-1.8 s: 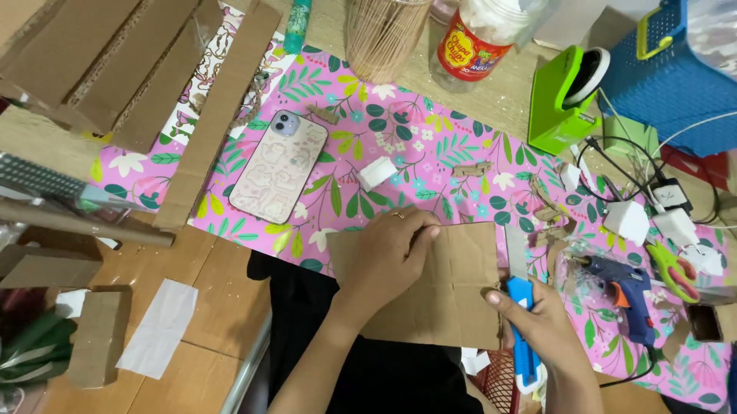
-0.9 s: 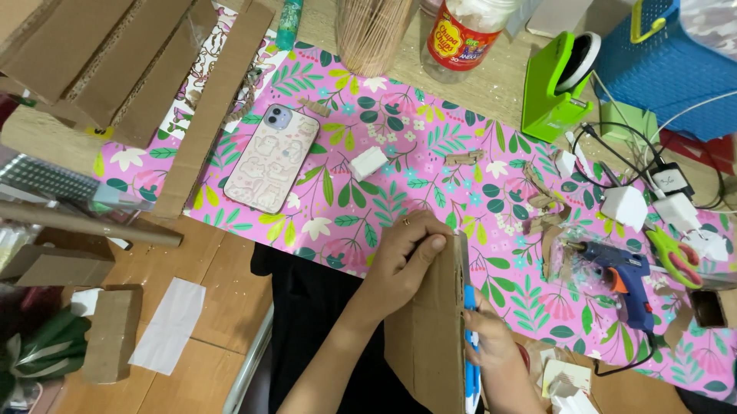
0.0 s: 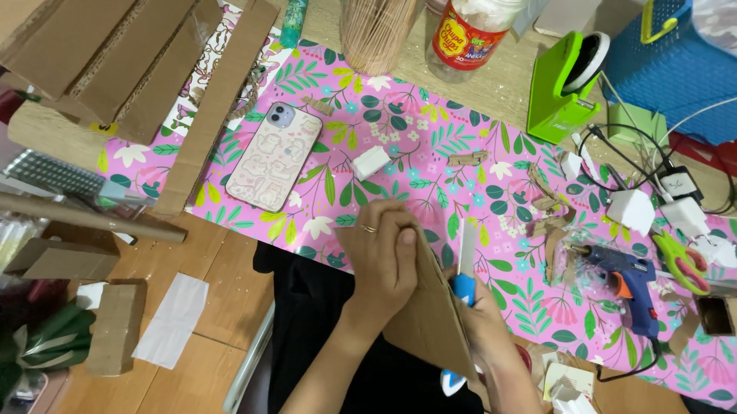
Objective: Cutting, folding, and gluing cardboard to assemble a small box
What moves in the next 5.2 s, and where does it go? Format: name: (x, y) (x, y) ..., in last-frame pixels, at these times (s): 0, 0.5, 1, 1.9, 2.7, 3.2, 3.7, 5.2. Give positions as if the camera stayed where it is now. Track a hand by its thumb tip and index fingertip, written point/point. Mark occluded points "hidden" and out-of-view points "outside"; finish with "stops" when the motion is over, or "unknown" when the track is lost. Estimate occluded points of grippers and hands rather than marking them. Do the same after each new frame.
square brown cardboard sheet: (419, 305) (400, 272) (411, 279) (396, 273) (403, 283) stops
blue utility knife: (463, 299) (489, 324) (533, 308) (487, 273) (478, 268) (479, 266) (477, 264) (477, 281)
small white foam block: (370, 162) (370, 162) (370, 162) (370, 162) (379, 167) (413, 188) (423, 188) (423, 193)
left hand: (406, 228)/(414, 227) (366, 207)/(380, 202) (391, 215)/(393, 207) (400, 207)/(399, 206) (378, 175)/(356, 160) (411, 197)/(410, 178) (431, 200)/(428, 192) (426, 199)/(424, 186)
right hand: (443, 290)/(442, 280) (485, 281)/(456, 281) (503, 287)/(510, 275) (485, 234)/(464, 243) (478, 223)/(461, 236) (477, 224)/(462, 238) (476, 224)/(459, 237) (455, 241)/(455, 242)

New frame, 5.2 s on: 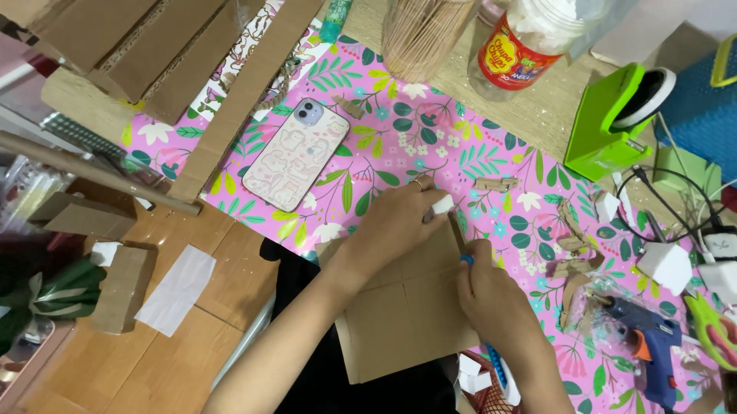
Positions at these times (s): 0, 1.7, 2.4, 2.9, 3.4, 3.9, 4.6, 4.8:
blue utility knife: (481, 310) (484, 310) (487, 314) (508, 343) (515, 357) (528, 390) outside outside
small white foam block: (440, 207) (407, 166) stops
right hand: (465, 265)/(465, 265) (459, 263)/(469, 270) (455, 269)/(464, 268) (471, 296)/(474, 293) (483, 306)/(485, 314) (492, 333)/(493, 318) (493, 371)/(495, 348) (501, 384)/(500, 370)

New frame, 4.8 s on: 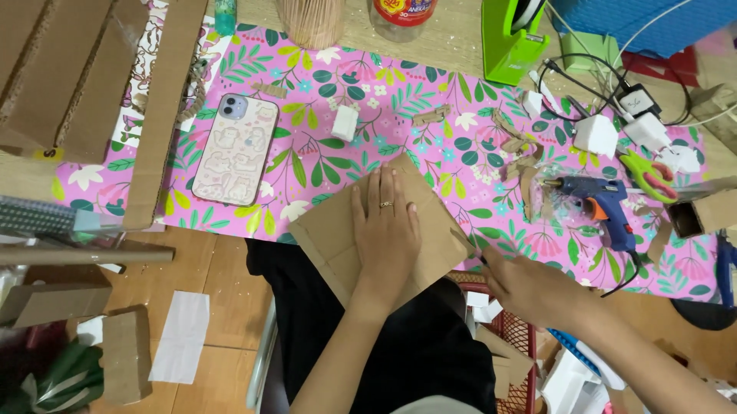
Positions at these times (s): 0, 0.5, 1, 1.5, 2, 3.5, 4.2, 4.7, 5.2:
blue utility knife: (544, 320) (543, 331) (528, 335) (512, 318) (515, 309) (502, 269) (495, 260) (490, 258) hidden
left hand: (409, 205)/(394, 173) (410, 204)/(394, 170) (410, 205)/(397, 171) (459, 286)/(414, 205) (444, 273)/(418, 209) (451, 273)/(418, 204) (452, 268)/(416, 201) (450, 271)/(416, 202) (451, 276)/(415, 203)
right hand: (487, 275)/(485, 268) (494, 294)/(496, 279) (498, 306)/(493, 281) (491, 301)/(492, 280) (496, 295)/(499, 286) (488, 269)/(489, 253) (484, 264)/(492, 258) (481, 261)/(488, 262) (478, 259)/(496, 267)

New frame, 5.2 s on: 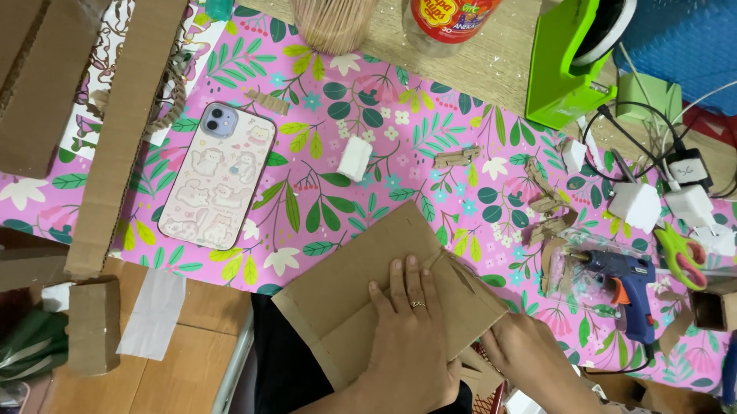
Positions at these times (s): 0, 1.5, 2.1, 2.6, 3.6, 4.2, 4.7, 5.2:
square brown cardboard sheet: (389, 301) (387, 297) (384, 316) (394, 323) (393, 306) (397, 324) (387, 285) (388, 303)
blue utility knife: hidden hidden hidden hidden (581, 331) (499, 258) (509, 240) (485, 267)
left hand: (454, 355)/(427, 270) (453, 346)/(424, 266) (433, 359)/(439, 301) (433, 352)/(446, 311) (446, 336)/(461, 306) (460, 340)/(482, 310) (437, 218)/(434, 223) (421, 225)/(429, 236)
right hand: (483, 328)/(503, 342) (481, 320)/(485, 311) (473, 330)/(468, 313) (479, 330)/(479, 330) (554, 305)/(546, 300) (461, 242)/(464, 234) (494, 228)/(489, 213) (467, 247)/(458, 262)

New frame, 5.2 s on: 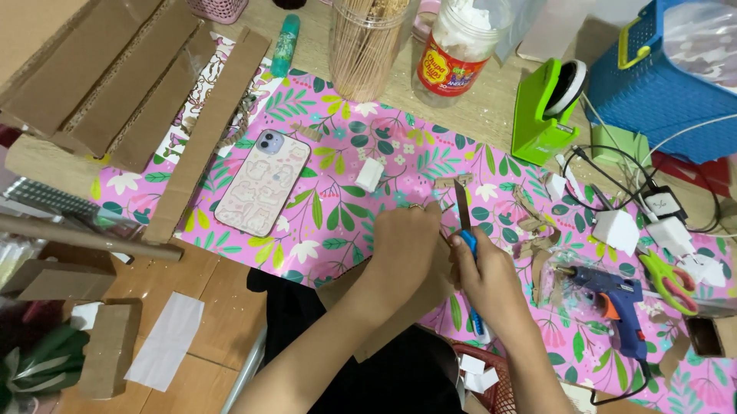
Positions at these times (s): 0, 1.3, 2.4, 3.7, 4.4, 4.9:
blue utility knife: (471, 258) (469, 270) (454, 237) (469, 278) (456, 261) (470, 291)
right hand: (455, 239)/(449, 255) (447, 248)/(457, 269) (438, 228)/(448, 226) (450, 257)/(462, 268) (438, 244)/(448, 251) (449, 268)/(461, 280)

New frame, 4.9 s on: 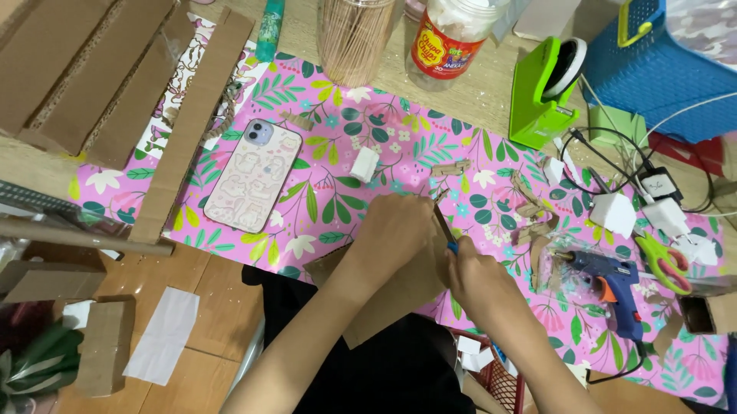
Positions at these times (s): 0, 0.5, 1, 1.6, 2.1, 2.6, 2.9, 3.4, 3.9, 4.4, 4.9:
square brown cardboard sheet: (381, 274) (380, 274) (377, 273) (374, 268) (373, 269) (382, 269) (390, 272) stops
blue utility knife: (468, 278) (454, 256) (465, 285) (451, 265) (457, 283) (468, 291) (480, 293) (489, 296) (486, 296) (494, 310) (487, 304)
left hand: (414, 217)/(414, 230) (409, 211)/(412, 230) (412, 213)/(412, 225) (414, 207)/(412, 215) (428, 193)/(421, 179) (444, 190)/(433, 193) (449, 193)/(435, 196) (452, 187)/(438, 197) (448, 189)/(435, 196) (453, 192)/(438, 201) (453, 190)/(440, 199)
right hand: (446, 256)/(459, 267) (434, 241)/(443, 245) (439, 262)/(450, 267) (433, 242)/(440, 246) (435, 251)/(442, 258) (448, 259)/(455, 269) (458, 262)/(469, 276) (466, 261)/(478, 278) (458, 255)/(471, 271) (463, 277)/(478, 289) (459, 267)/(473, 273)

